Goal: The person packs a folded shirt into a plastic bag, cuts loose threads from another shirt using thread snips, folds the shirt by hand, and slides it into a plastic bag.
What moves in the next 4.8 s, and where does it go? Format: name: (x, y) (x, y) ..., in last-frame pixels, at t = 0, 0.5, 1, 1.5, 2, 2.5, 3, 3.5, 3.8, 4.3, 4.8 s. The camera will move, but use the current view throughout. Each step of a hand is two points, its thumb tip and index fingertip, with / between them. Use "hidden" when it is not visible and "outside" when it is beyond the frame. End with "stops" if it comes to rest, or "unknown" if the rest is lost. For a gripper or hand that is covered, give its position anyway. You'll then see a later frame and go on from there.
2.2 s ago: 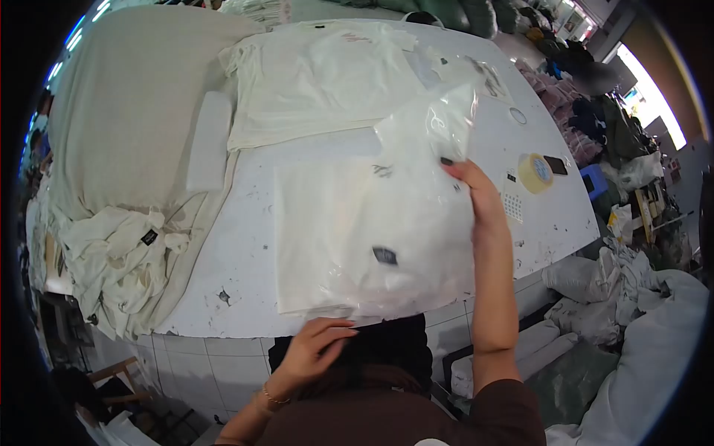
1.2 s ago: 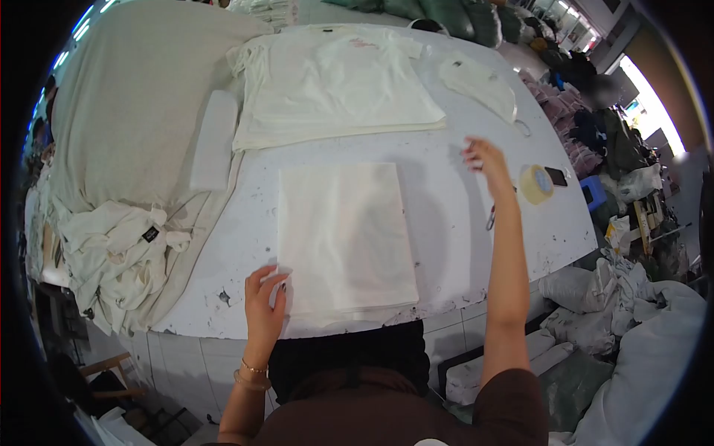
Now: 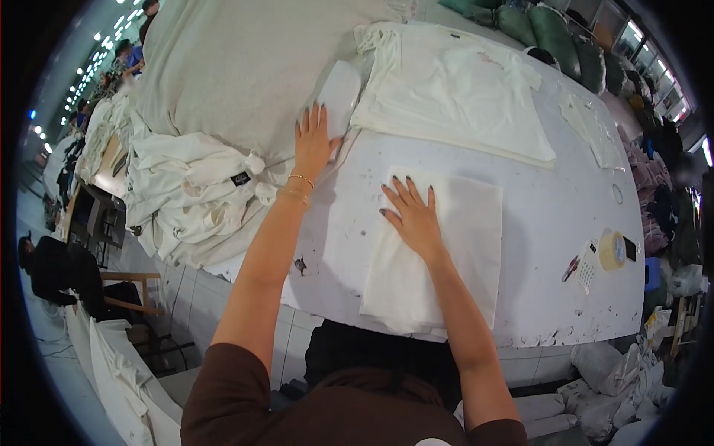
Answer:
folded white shirt with black lettering: (435, 251) (435, 251) (435, 251) (435, 251) (435, 251) (435, 251) (435, 251) (435, 251) (443, 249) (426, 245) (435, 266)
clear plastic bag: (335, 106) (327, 105) (323, 65) (426, 160) (480, 206) (496, 181) (445, 198) (455, 142) (460, 140) (462, 137) (444, 151)
left hand: (334, 132)/(326, 108) (299, 103)/(297, 106) (290, 31)/(293, 32) (375, 96)/(375, 99) (454, 183)/(456, 185) (394, 195)/(422, 191) (414, 249)/(412, 244) (387, 156)/(393, 151) (415, 160)/(422, 162) (425, 158)/(454, 153) (370, 191)/(364, 178)
right hand: (386, 211)/(386, 188) (387, 212)/(387, 189) (394, 201)/(395, 181) (495, 178)/(487, 182) (529, 191)/(543, 188) (563, 215)/(583, 204) (438, 255)/(443, 244) (500, 185)/(510, 182) (500, 197)/(512, 206) (467, 198)/(467, 204) (445, 197)/(449, 180)

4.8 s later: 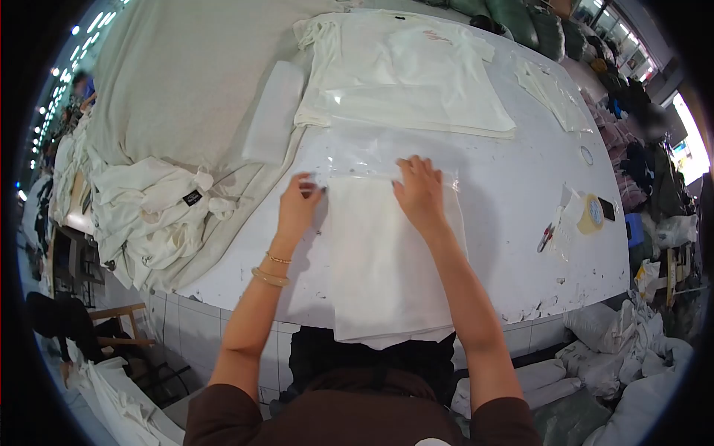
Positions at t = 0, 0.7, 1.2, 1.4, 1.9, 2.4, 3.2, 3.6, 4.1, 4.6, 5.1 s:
folded white shirt with black lettering: (396, 256) (393, 251) (403, 252) (405, 251) (399, 255) (407, 254) (411, 241) (416, 236) (420, 257) (452, 226) (446, 205)
clear plastic bag: (390, 136) (393, 137) (400, 133) (387, 144) (369, 138) (400, 160) (410, 158) (405, 161) (378, 225) (453, 193) (448, 188)
left hand: (321, 189)/(313, 176) (347, 187)/(347, 184) (334, 183)/(337, 189) (334, 204)/(335, 212) (412, 225)/(414, 203) (399, 242)/(394, 212) (404, 275)/(394, 294) (349, 210)/(353, 223) (432, 183)/(430, 181) (443, 198)/(446, 188) (401, 246)/(400, 258)
right hand: (398, 183)/(399, 165) (365, 187)/(362, 185) (344, 226)/(366, 208) (353, 224)/(372, 200) (460, 170)/(459, 175) (470, 224)/(474, 215) (402, 301)/(416, 295) (423, 293)/(430, 290) (462, 313)/(465, 307) (451, 287)/(456, 280) (463, 257)/(470, 250)

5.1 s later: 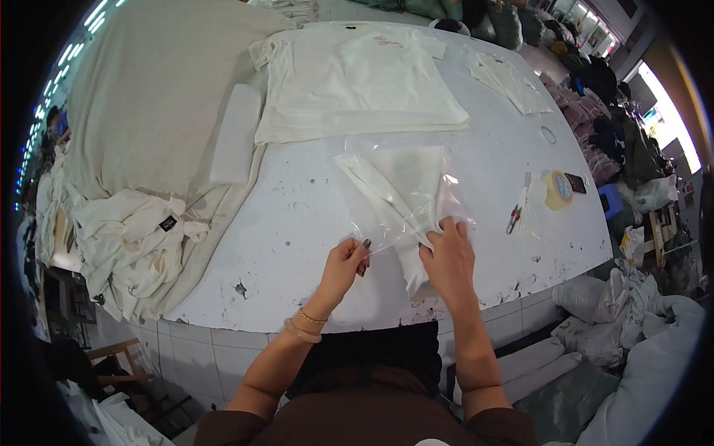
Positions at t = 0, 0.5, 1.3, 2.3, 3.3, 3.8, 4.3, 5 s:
folded white shirt with black lettering: (404, 201) (403, 226) (376, 276) (362, 244) (357, 230) (357, 230) (357, 225) (474, 186)
clear plastic bag: (402, 184) (399, 198) (370, 249) (360, 245) (358, 243) (358, 243) (358, 241) (475, 195)
left hand: (365, 245)/(365, 257) (345, 256)/(349, 264) (312, 320)/(309, 321) (292, 300)/(302, 308) (347, 256)/(343, 219) (341, 197)/(329, 167) (342, 237)/(343, 206) (287, 253)/(286, 226)
right hand: (426, 248)/(432, 240) (409, 258)/(422, 231) (445, 305)/(445, 300) (440, 291)/(435, 292) (380, 252)/(383, 225) (419, 219)/(426, 206) (407, 222)/(402, 215) (429, 159)/(425, 128)

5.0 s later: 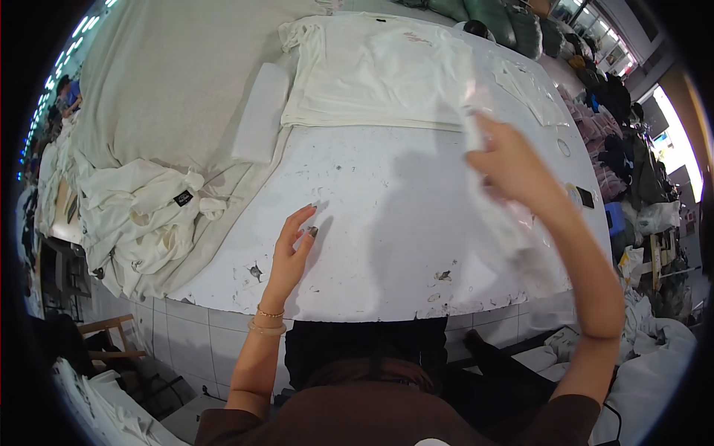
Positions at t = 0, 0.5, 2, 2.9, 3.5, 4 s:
folded white shirt with black lettering: (500, 190) (395, 205) (395, 205) (395, 205) (395, 205) (381, 210)
clear plastic bag: (502, 198) (394, 216) (394, 216) (377, 208) (374, 216) (381, 220)
left hand: (312, 238)/(313, 210) (309, 256)/(307, 231) (418, 300)/(406, 249) (399, 298)/(394, 293) (386, 290)/(393, 275) (395, 307)/(402, 293)
right hand: (474, 160)/(469, 129) (380, 129)/(376, 93) (426, 227)/(425, 202) (409, 282)/(404, 268) (353, 319)/(355, 298) (374, 294)/(379, 270)

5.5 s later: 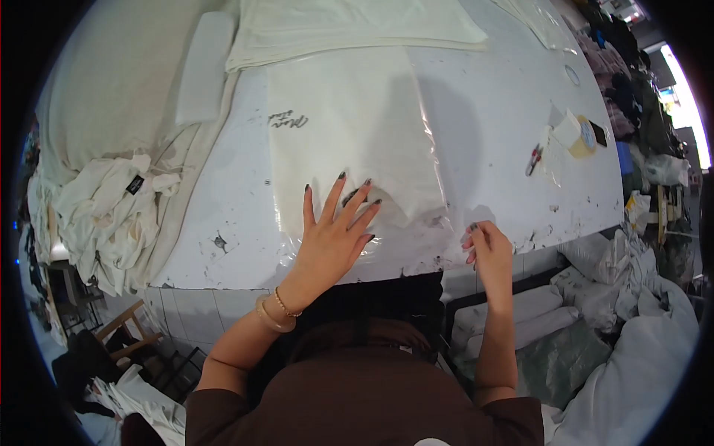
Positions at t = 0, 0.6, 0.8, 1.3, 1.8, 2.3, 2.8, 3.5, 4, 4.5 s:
left hand: (366, 238)/(377, 207) (449, 244)/(457, 258) (426, 242)/(425, 257) (275, 263)/(281, 289) (327, 223)/(334, 247) (356, 226)/(359, 245) (354, 232)/(357, 250) (354, 237)/(358, 252) (405, 247)/(409, 212) (411, 259)/(415, 216)
right hand: (471, 233)/(467, 235) (453, 236)/(454, 249) (458, 231)/(460, 247) (521, 186)/(518, 193) (576, 141)/(569, 142) (554, 166)/(558, 153) (560, 159)/(560, 155) (560, 160)/(560, 158) (549, 139)/(551, 134) (429, 158)/(421, 141)

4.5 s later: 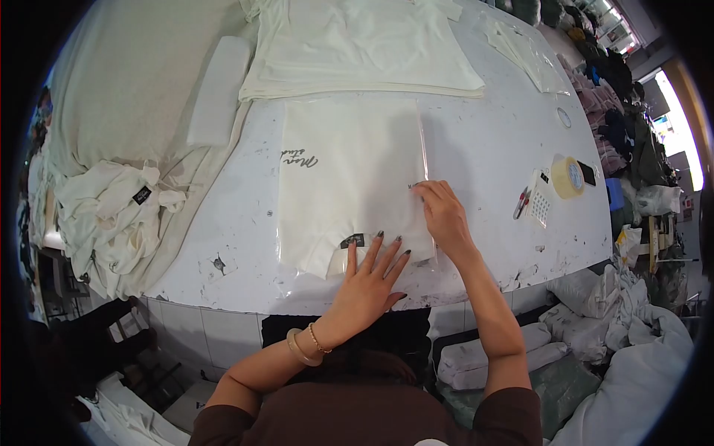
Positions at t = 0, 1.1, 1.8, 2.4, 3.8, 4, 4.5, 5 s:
folded white shirt with black lettering: (354, 184) (327, 205) (507, 44) stops
clear plastic bag: (354, 198) (330, 217) (512, 48) stops
white T-shirt with pink lettering: (357, 45) (357, 45) (358, 31) (359, 34) (355, 259) (352, 256) (346, 275) (342, 280)
left hand: (401, 294)/(406, 255) (278, 298)/(271, 265) (289, 240)/(292, 214) (275, 71)/(263, 74) (332, 230)/(339, 206) (348, 207)/(356, 184) (244, 220)/(254, 211) (240, 243)/(251, 232)
right hand: (422, 202)/(416, 185) (352, 144)/(345, 136) (481, 87)/(477, 85) (473, 77)/(481, 81) (403, 246)/(404, 222) (386, 207)/(379, 182) (443, 217)/(433, 203) (447, 240)/(429, 221)

